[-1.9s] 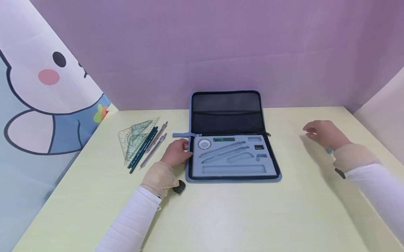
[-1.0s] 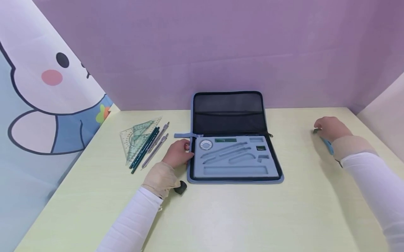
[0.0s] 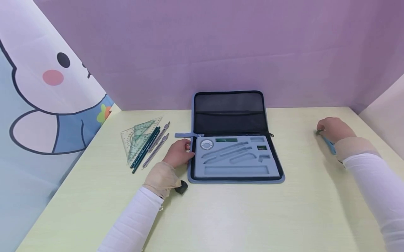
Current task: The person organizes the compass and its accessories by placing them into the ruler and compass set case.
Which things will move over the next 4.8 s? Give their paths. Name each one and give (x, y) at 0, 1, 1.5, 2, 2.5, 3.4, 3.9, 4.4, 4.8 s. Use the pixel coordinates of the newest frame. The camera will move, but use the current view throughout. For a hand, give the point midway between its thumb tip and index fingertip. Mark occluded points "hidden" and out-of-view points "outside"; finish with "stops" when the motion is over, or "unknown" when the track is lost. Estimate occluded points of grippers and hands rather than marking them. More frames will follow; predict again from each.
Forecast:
small dark green L-shaped compass attachment: (318, 132) (304, 133) (286, 139) (271, 148) (265, 154) (262, 157) stops
right hand: (320, 132) (305, 134) (287, 140) (272, 149) (267, 155) (263, 159) (264, 156) (263, 157) (273, 151)

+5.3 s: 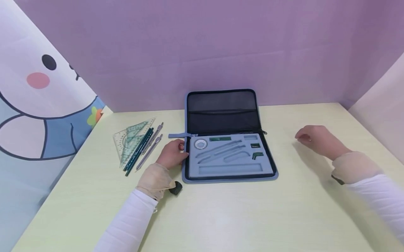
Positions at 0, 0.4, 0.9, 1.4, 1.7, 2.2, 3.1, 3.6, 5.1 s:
white eraser: (330, 140) (330, 140) (330, 141) (329, 140) (328, 139) (315, 133) (272, 136) (256, 134) (250, 138)
right hand: (298, 139) (329, 135) (331, 139) (331, 140) (330, 138) (317, 134) (274, 137) (259, 136) (250, 138)

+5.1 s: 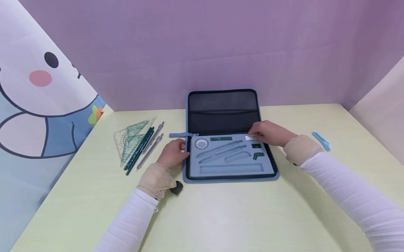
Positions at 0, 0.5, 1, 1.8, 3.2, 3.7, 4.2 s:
right hand: (251, 138) (252, 139) (252, 139) (251, 140) (310, 131) unknown

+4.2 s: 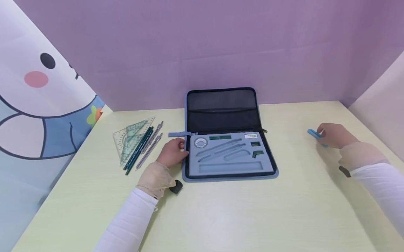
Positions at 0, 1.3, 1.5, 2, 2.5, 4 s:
blue utility knife: hidden (269, 142) (261, 144) (247, 149) (239, 153) (235, 155)

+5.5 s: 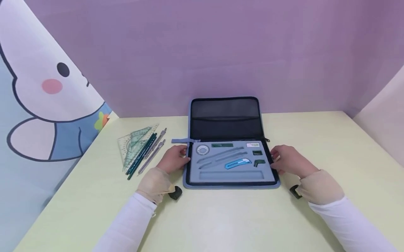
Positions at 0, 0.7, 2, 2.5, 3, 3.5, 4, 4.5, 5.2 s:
silver compass: (152, 157) hidden (155, 156) (158, 158) (175, 155) (204, 154) (224, 158) stops
left hand: (187, 154) (170, 149) (150, 162) (154, 163) (170, 162) (198, 159) (215, 165) (220, 164) (219, 162)

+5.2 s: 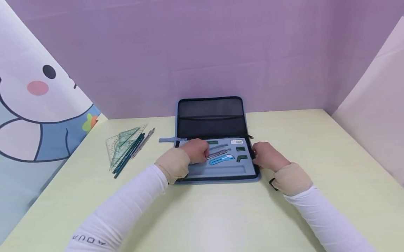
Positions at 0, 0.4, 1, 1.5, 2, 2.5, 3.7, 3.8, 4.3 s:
silver compass: (143, 143) (143, 143) (143, 143) (143, 143) (143, 143) (143, 143) (148, 145) (148, 145) (154, 144)
left hand: (204, 159) (204, 158) (204, 158) (194, 152) (157, 143) (137, 144) (142, 150) (142, 150) (149, 150)

